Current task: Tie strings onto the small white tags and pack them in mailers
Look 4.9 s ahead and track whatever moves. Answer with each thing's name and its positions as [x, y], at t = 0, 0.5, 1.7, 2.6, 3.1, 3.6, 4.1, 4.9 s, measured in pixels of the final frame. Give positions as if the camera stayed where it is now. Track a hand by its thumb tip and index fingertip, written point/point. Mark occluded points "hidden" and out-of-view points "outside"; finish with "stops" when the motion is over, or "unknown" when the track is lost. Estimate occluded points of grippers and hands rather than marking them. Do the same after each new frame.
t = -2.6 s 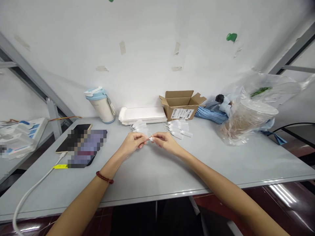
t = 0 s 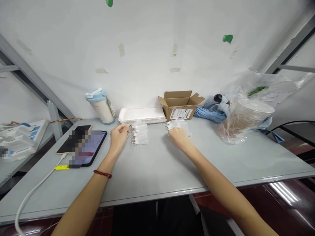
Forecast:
small translucent white-tipped tag with string: hidden [153, 134] [154, 134] [154, 135] [152, 136] [151, 137] [152, 135] [142, 128]
left hand: [129, 126]/[130, 126] [145, 132]/[147, 133] [147, 133]/[147, 138] [147, 133]/[148, 137] [149, 135]/[149, 139] [149, 136]/[148, 141] [147, 135]/[147, 139] [136, 128]/[134, 132]
right hand: [175, 136]/[171, 137] [155, 133]/[152, 136] [155, 131]/[153, 135] [156, 132]/[154, 136] [153, 134]/[151, 138] [153, 135]/[151, 138] [154, 133]/[154, 139] [161, 130]/[161, 127]

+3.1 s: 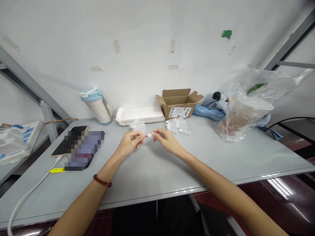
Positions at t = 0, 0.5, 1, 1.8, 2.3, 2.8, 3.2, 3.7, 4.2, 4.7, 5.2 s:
small translucent white-tipped tag with string: [151, 135] [150, 136] [150, 135] [140, 128] [139, 130] hidden hidden hidden hidden hidden hidden
small translucent white-tipped tag with string: hidden hidden hidden hidden hidden [169, 127] [161, 124] [157, 130] [155, 131] [153, 132] [152, 132]
left hand: [147, 135]/[147, 138] [148, 136]/[146, 141] [146, 135]/[146, 139] [134, 128]/[132, 131] [133, 130]/[131, 134] [127, 127]/[129, 128] [135, 128]/[136, 130] [145, 135]/[145, 136] [147, 135]/[144, 140] [146, 131]/[145, 136] [146, 131]/[145, 136]
right hand: [152, 133]/[150, 137] [152, 134]/[150, 138] [153, 132]/[153, 138] [160, 129]/[160, 126] [175, 129]/[171, 127] [174, 131]/[171, 129] [163, 127]/[162, 123] [158, 124]/[159, 128] [156, 126]/[160, 129] [155, 128]/[158, 131] [155, 129]/[158, 131]

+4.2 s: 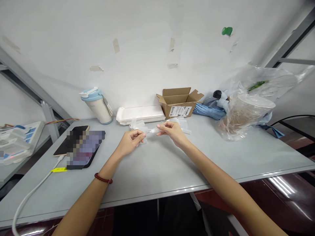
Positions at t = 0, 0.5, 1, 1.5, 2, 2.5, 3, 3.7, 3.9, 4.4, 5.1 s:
small translucent white-tipped tag with string: [156, 130] [153, 131] [152, 132] [151, 133] [152, 135] [153, 134] [154, 135] [138, 127] [139, 131] [138, 132] hidden
left hand: [147, 134]/[145, 140] [146, 131]/[146, 136] [146, 131]/[145, 136] [145, 131]/[142, 137] [147, 133]/[143, 139] [147, 133]/[144, 140] [148, 136]/[146, 141] [131, 128]/[130, 131] [134, 130]/[132, 134] [132, 127]/[131, 135] [121, 124]/[124, 129]
right hand: [156, 126]/[160, 129] [155, 128]/[159, 130] [155, 128]/[158, 131] [152, 130]/[157, 134] [153, 129]/[156, 135] [155, 127]/[159, 135] [157, 126]/[158, 134] [169, 125]/[165, 125] [174, 125]/[169, 124] [176, 127]/[172, 124] [175, 128]/[171, 124]

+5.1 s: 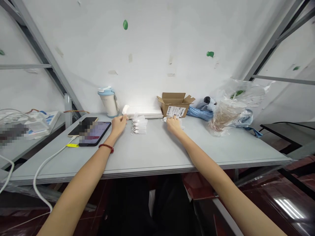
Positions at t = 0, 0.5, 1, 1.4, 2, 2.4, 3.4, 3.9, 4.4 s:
small translucent white-tipped tag with string: [166, 119] [163, 118] [166, 112] [155, 120] stops
left hand: [126, 115]/[128, 121] [128, 113]/[128, 119] [141, 118]/[141, 121] [148, 122]/[149, 123] [146, 120]/[145, 128] [147, 119]/[147, 124] [147, 118]/[149, 120] stops
right hand: [171, 124]/[168, 121] [165, 117]/[164, 116] [163, 109]/[165, 114] [155, 119]/[156, 121] stops

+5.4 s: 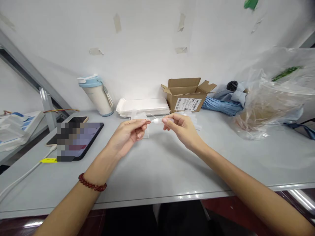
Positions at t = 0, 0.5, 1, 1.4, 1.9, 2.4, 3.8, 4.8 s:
small translucent white-tipped tag with string: [159, 121] [159, 120] [159, 121] [159, 120] [160, 123] [161, 126] [152, 131] [143, 143]
left hand: [148, 120]/[151, 121] [148, 120]/[152, 122] [145, 118]/[149, 120] [148, 120]/[151, 124] [151, 124]/[151, 132] [153, 127]/[153, 137] [144, 134]/[142, 139] [138, 145]/[133, 146]
right hand: [163, 118]/[162, 123] [163, 118]/[163, 125] [164, 118]/[163, 126] [163, 118]/[163, 124] [163, 119]/[163, 125] [165, 120]/[164, 126] [161, 122]/[157, 126] [175, 121]/[167, 118]

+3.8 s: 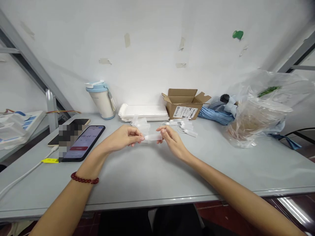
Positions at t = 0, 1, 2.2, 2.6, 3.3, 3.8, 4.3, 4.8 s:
small translucent white-tipped tag with string: [153, 137] [144, 147] [143, 145] [143, 145] [143, 145] [143, 145] [143, 145] hidden
small translucent white-tipped tag with string: hidden [168, 126] [170, 129] [169, 126] [157, 136] stops
left hand: [146, 139]/[143, 144] [139, 149]/[134, 150] [142, 149]/[137, 149] [143, 145]/[140, 147] [149, 136]/[149, 136] [150, 132]/[147, 139] [151, 132]/[147, 140] [153, 132]/[150, 140]
right hand: [161, 129]/[157, 132] [173, 128]/[165, 125] [180, 132]/[169, 128] [170, 129]/[165, 124] [159, 132]/[156, 131] [158, 133]/[155, 133] stops

